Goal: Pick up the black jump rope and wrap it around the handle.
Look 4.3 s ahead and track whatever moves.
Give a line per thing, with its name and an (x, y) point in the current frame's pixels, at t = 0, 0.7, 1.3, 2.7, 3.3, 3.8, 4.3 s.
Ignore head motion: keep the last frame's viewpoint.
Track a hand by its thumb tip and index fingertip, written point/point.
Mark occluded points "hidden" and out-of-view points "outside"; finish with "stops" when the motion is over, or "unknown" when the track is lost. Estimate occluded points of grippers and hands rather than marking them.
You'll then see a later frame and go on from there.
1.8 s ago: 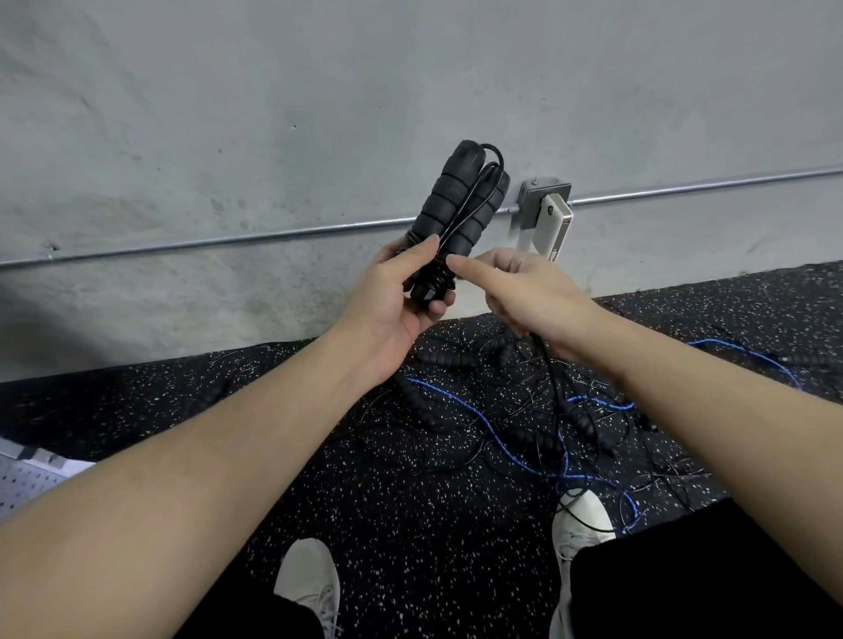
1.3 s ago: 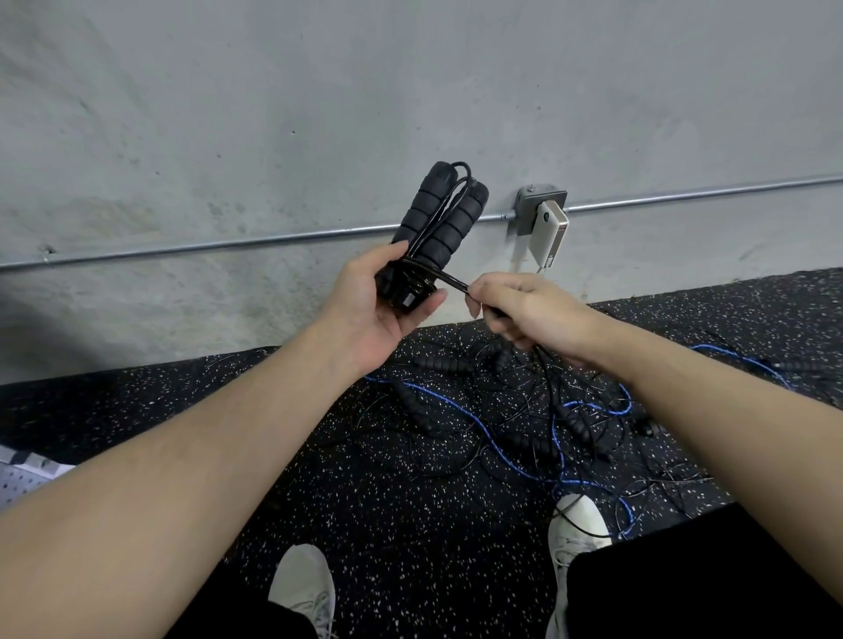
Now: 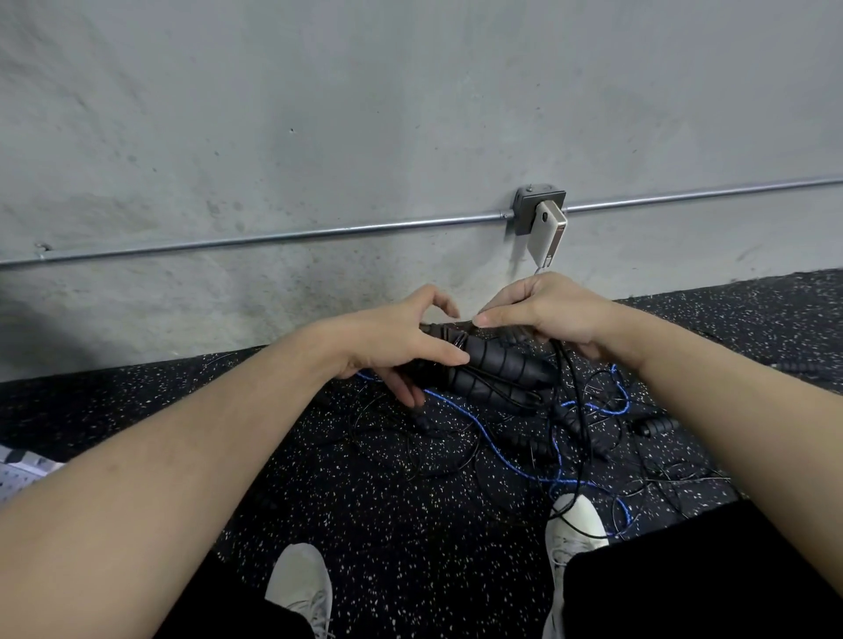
black jump rope with foam handles: (472, 366) (449, 342) (442, 290) (436, 247) (423, 227) (471, 373) (465, 368)
left hand: (465, 359)/(463, 323) (458, 336)/(435, 331) (450, 280)/(431, 285) (422, 243)/(428, 266) (399, 228)/(408, 255) (467, 359)/(448, 340) (462, 361)/(473, 323)
right hand: (467, 319)/(473, 321) (465, 300)/(486, 337) (453, 278)/(459, 309) (452, 274)/(468, 322) (476, 300)/(474, 331) (460, 334)/(471, 337) (461, 316)/(476, 325)

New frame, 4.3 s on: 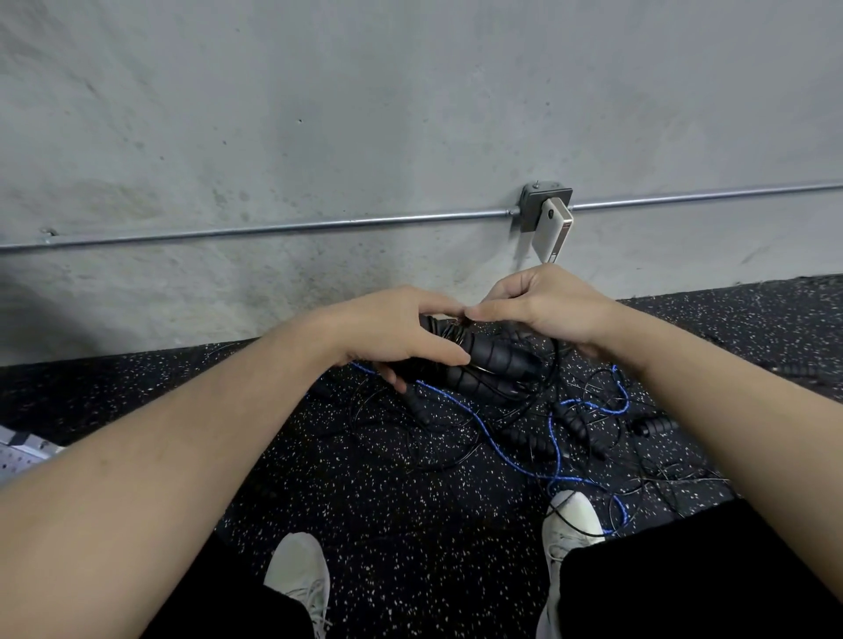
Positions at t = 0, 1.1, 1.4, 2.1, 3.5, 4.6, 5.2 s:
black jump rope with foam handles: (469, 361) (442, 288) (446, 268) (443, 269) (456, 377) (441, 295) (418, 251)
left hand: (466, 355)/(478, 317) (453, 293)/(453, 293) (446, 262)/(456, 282) (441, 257)/(455, 283) (479, 357)/(473, 347) (457, 256)/(460, 293) (413, 217)/(444, 249)
right hand: (467, 309)/(481, 319) (460, 282)/(468, 318) (458, 269)/(452, 286) (451, 270)/(453, 297) (459, 326)/(468, 329) (459, 265)/(470, 292) (478, 271)/(466, 298)

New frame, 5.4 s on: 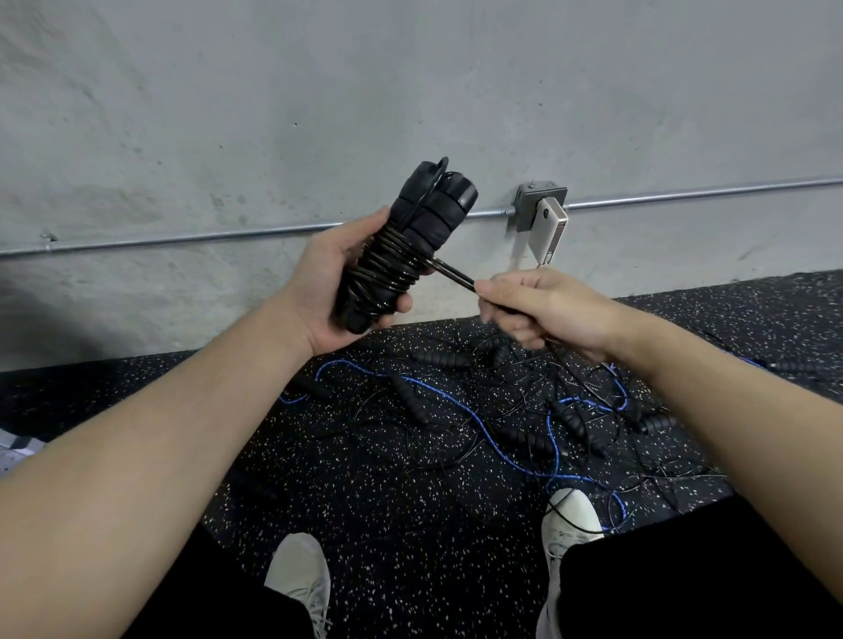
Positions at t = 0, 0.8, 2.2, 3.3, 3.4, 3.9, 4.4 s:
black jump rope with foam handles: (403, 246) (459, 362) (446, 298) (432, 314) (441, 340) (454, 357) (439, 335)
left hand: (397, 215)/(435, 250) (482, 368)/(484, 334) (466, 256)/(446, 285) (455, 285)/(462, 295) (474, 319)/(473, 305) (487, 361)/(483, 310) (457, 296)/(465, 256)
right hand: (475, 287)/(484, 321) (469, 330)/(475, 332) (472, 286)/(484, 319) (493, 320)/(514, 339) (499, 327)/(510, 337) (472, 316)/(476, 321) (475, 277)/(484, 268)

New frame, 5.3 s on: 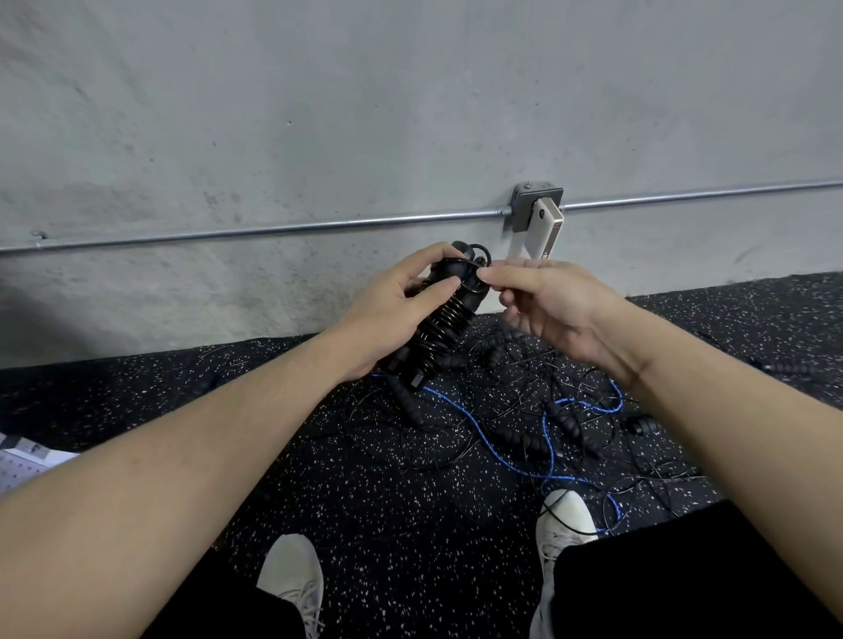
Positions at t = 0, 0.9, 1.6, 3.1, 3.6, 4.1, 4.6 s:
black jump rope with foam handles: (441, 316) (447, 323) (445, 326) (420, 310) (415, 318) (430, 308) (442, 281)
left hand: (459, 283)/(475, 258) (457, 272)/(464, 258) (458, 284)/(471, 250) (424, 255)/(442, 222) (427, 261)/(453, 234) (469, 285)/(450, 239) (466, 304)/(443, 232)
right hand: (477, 279)/(482, 271) (482, 266)/(488, 277) (479, 276)/(499, 285) (448, 254)/(444, 241) (446, 257)/(453, 256) (466, 240)/(476, 244) (479, 236)/(485, 241)

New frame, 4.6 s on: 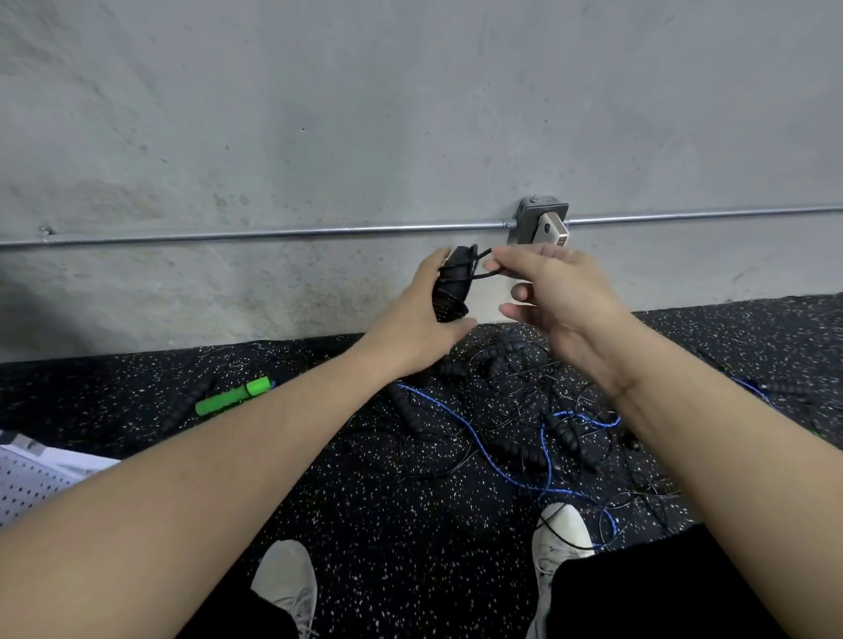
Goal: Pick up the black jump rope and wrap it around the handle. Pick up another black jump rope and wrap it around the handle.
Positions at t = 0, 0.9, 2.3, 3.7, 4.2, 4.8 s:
black jump rope with foam handles: (452, 292) (464, 309) (221, 448) (230, 482) (246, 503) hidden
black jump rope with foam handles: hidden hidden hidden hidden (210, 472) (212, 429)
left hand: (475, 316)/(453, 244) (485, 316)/(474, 263) (240, 471)/(211, 430) (245, 476)/(228, 470) (241, 477)/(198, 474) (231, 414)/(241, 389)
right hand: (491, 250)/(496, 255) (511, 249)/(520, 251) (295, 429)/(289, 431) (296, 462)/(290, 453) (322, 457)/(316, 448) (318, 426)/(314, 428)

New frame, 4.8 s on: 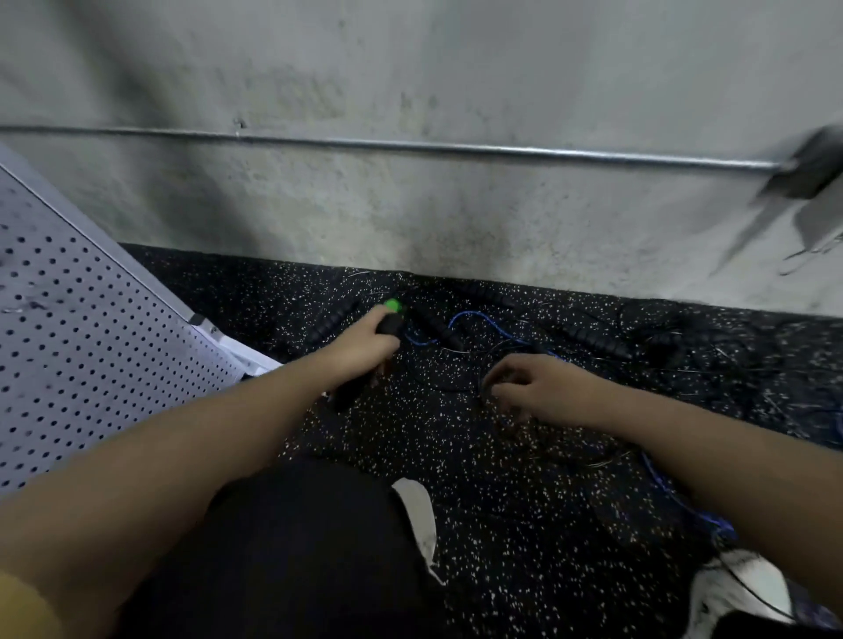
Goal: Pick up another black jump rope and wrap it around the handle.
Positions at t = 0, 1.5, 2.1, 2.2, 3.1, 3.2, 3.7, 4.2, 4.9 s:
black jump rope with foam handles: (370, 356) (638, 238) (663, 279) (659, 276) (545, 209) (535, 243) (576, 289) (550, 231) (634, 314)
left hand: (391, 345)/(401, 319) (738, 229)/(708, 214) (708, 303)/(700, 250) (703, 303)/(707, 248) (607, 177)/(577, 159) (594, 236)/(567, 196) (632, 324)/(639, 280) (611, 216)/(582, 190) (694, 328)/(684, 284)
right hand: (492, 385)/(483, 385) (798, 220)/(754, 289) outside outside (610, 270)/(595, 284) (625, 242)/(603, 253) (724, 183)/(689, 182) (624, 310)/(601, 313) (694, 231)/(687, 217)

